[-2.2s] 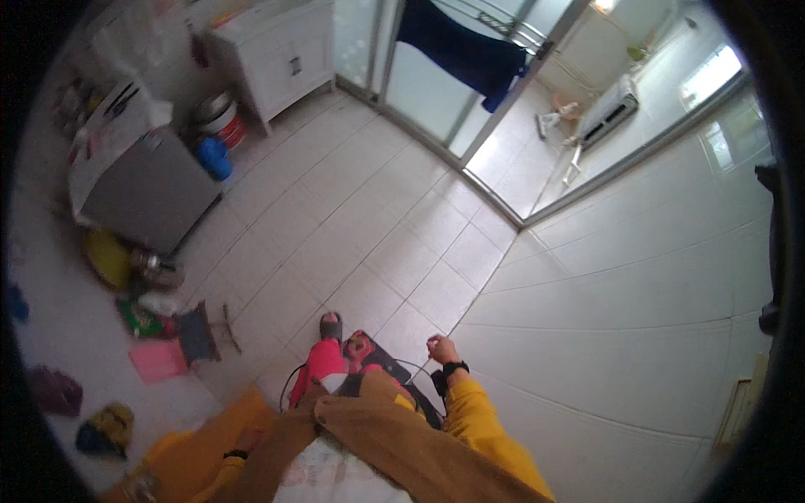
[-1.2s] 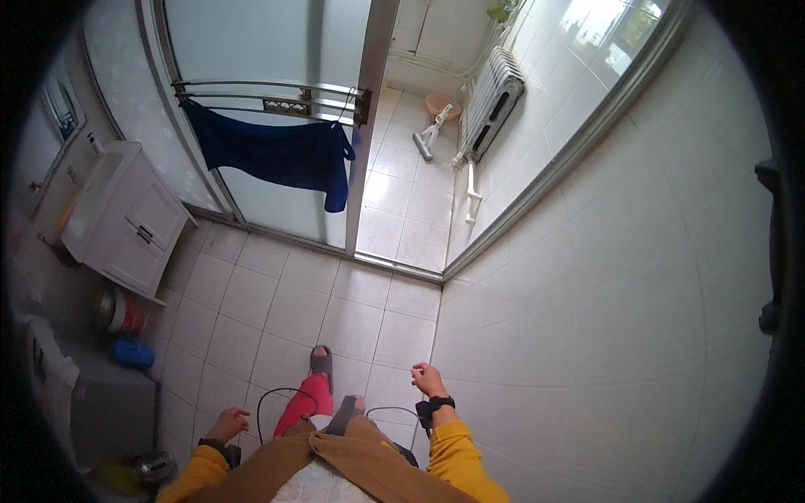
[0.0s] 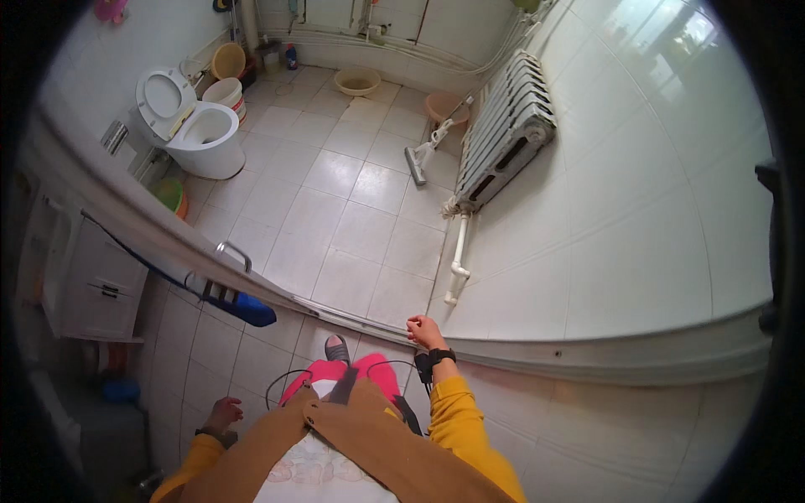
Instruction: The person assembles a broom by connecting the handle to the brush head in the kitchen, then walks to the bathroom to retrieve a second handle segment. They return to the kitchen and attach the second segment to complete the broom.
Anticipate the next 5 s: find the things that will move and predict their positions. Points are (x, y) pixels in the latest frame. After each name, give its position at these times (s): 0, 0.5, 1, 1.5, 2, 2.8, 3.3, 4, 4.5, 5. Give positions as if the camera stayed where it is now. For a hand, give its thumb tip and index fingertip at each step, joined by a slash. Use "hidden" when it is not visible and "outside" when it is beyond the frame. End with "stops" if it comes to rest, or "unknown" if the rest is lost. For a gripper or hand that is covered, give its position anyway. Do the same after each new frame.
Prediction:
flat mop with metal pole: (460, 109) (460, 109) (460, 109) (460, 109) (521, 139) (361, 126) (271, 215) (317, 314) (353, 369) (350, 434)
white plastic handle grip: hidden hidden hidden hidden hidden (322, 17) (199, 95) (218, 94) (320, 204) (360, 488)
left hand: (239, 411)/(240, 404) (262, 402)/(262, 398) (304, 321)/(307, 324) (298, 241)/(300, 246) (313, 212)/(314, 217) (294, 170)/(294, 168) (237, 10)/(198, 44) (203, 89)/(225, 101) (276, 194)/(305, 216) outside/(304, 480)
right hand: (408, 324)/(408, 323) (415, 234)/(414, 237) (419, 178)/(418, 180) (461, 113)/(468, 116) (493, 80)/(499, 89) (323, 68)/(338, 68) (267, 129)/(270, 130) (309, 233)/(305, 229) (358, 301)/(349, 291) (339, 357)/(332, 394)

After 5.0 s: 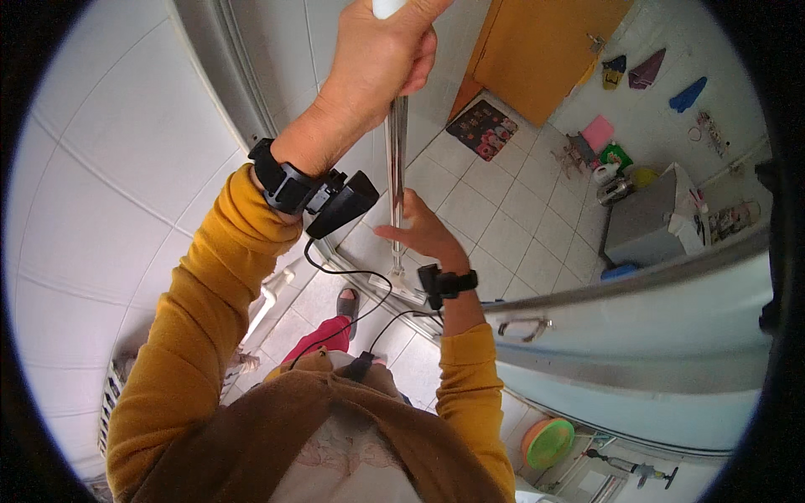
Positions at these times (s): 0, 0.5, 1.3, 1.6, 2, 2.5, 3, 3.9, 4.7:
flat mop with metal pole: (396, 170) (454, 69) (534, 33) (536, 53) (550, 92) (558, 87) (555, 83) (558, 63) (496, 19)
white plastic handle grip: (389, 8) outside (534, 4) outside outside outside outside outside outside
left hand: outside/(430, 24) (490, 1)/(474, 13) (548, 9)/(540, 13) outside/(550, 4) outside/(565, 2) outside outside outside outside
right hand: (381, 223)/(398, 195) (478, 231)/(487, 228) (518, 189)/(522, 188) (507, 114)/(521, 109) (543, 110)/(544, 116) (554, 101)/(559, 110) (550, 97)/(554, 102) (545, 75)/(547, 78) (483, 32)/(486, 34)

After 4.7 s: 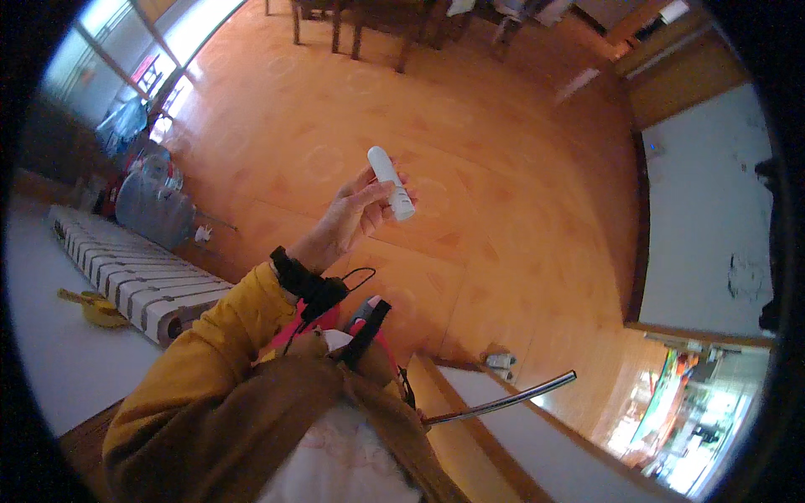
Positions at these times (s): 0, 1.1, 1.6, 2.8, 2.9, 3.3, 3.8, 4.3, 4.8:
flat mop with metal pole: (465, 414) (400, 107) (322, 37) (265, 10) (259, 8) (253, 2) outside outside outside
white plastic handle grip: (391, 184) (195, 69) (165, 70) (177, 5) outside outside outside outside outside
left hand: (384, 178)/(392, 162) (192, 63)/(200, 62) (163, 66)/(166, 67) (177, 1)/(182, 0) outside outside outside outside outside
right hand: (423, 387)/(419, 395) (383, 115)/(387, 120) (316, 46)/(322, 50) (258, 14)/(260, 18) (253, 11)/(256, 15) (247, 5)/(248, 9) outside outside outside

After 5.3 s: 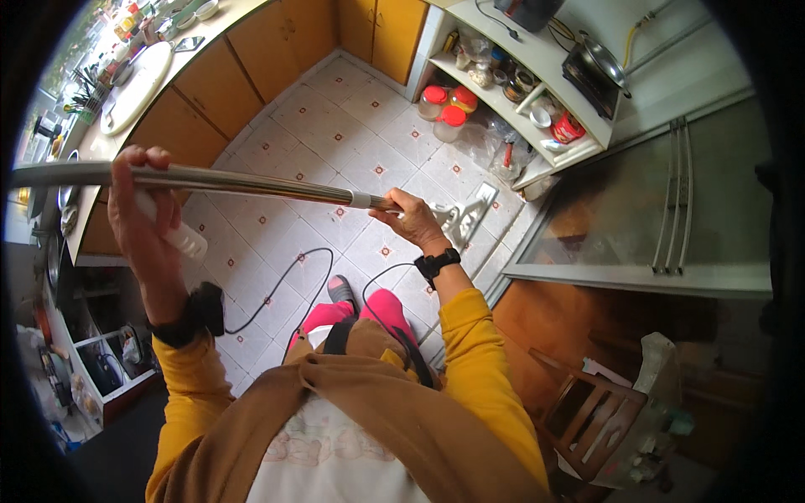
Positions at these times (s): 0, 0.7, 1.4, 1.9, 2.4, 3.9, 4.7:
flat mop with metal pole: (361, 200) (391, 111) (395, 67) (393, 40) (400, 19) outside outside
white plastic handle grip: (163, 224) hidden hidden (358, 33) (363, 21) (275, 93) hidden
left hand: (117, 169)/(149, 149) (306, 0)/(313, 6) (337, 16)/(345, 24) (397, 14)/(395, 25) (399, 3)/(402, 11) (295, 85)/(302, 88) (362, 10)/(369, 25)
right hand: (372, 212)/(391, 207) (388, 125)/(395, 142) (385, 77)/(385, 103) (387, 57)/(384, 83) (393, 33)/(380, 48) outside/(392, 12) outside/(376, 8)

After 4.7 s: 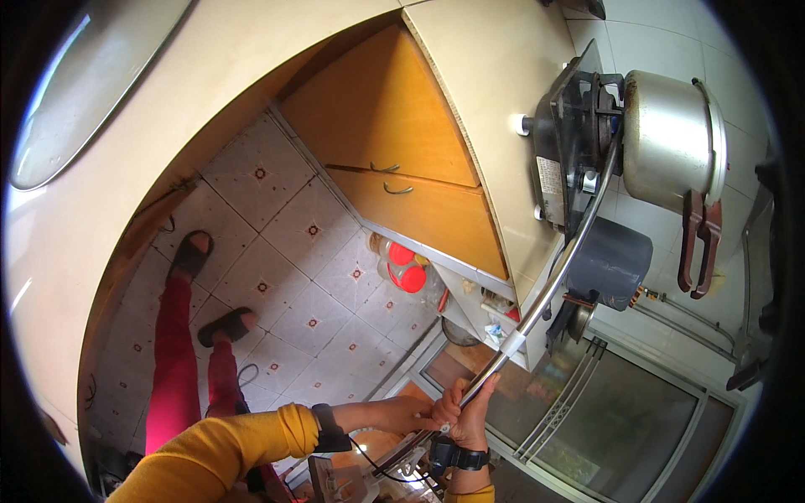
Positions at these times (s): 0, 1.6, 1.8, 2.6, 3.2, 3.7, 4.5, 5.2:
flat mop with metal pole: (512, 343) (513, 349) (511, 348) (528, 354) (531, 350) (527, 361) stops
left hand: (444, 429)/(433, 426) (441, 441)/(440, 435) (442, 442)/(442, 435) (461, 446)/(459, 442) stops
right hand: (502, 374)/(460, 402) (492, 383)/(461, 395) (491, 382)/(462, 396) (508, 389)/(479, 403) (514, 386)/(482, 402) (508, 396)/(478, 411) (507, 394)/(478, 408) (514, 391)/(477, 412)

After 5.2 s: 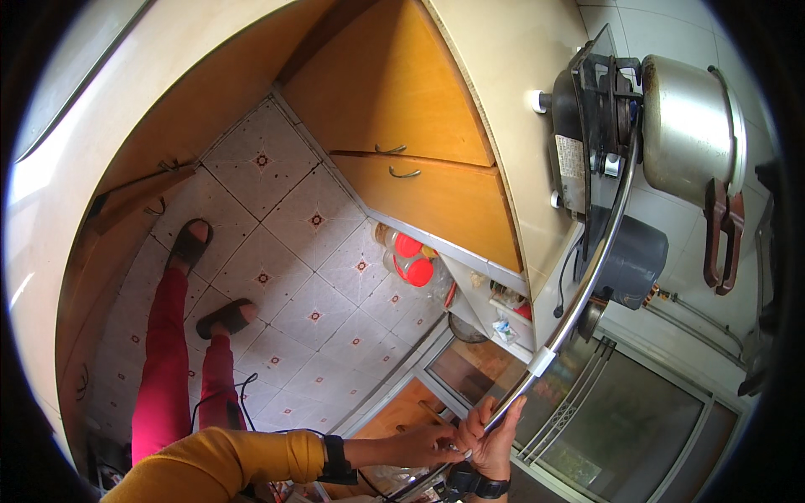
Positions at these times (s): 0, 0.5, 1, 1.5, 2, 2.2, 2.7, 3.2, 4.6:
flat mop with metal pole: (541, 362) (539, 357) (535, 361) (531, 357) stops
left hand: (463, 459)/(459, 449) (459, 451)/(450, 437) (451, 455)/(460, 439) (449, 452)/(457, 433) (449, 447)/(451, 427) (451, 449)/(458, 427) (450, 445)/(458, 431) (447, 446)/(444, 443) (446, 440)/(432, 445)
right hand: (527, 396)/(486, 418) (525, 389)/(490, 402) (528, 388)/(490, 412) (525, 383)/(486, 410) (515, 381)/(482, 393) (521, 382)/(487, 396) (524, 381)/(487, 398) (521, 378)/(482, 398) (527, 374)/(483, 400)

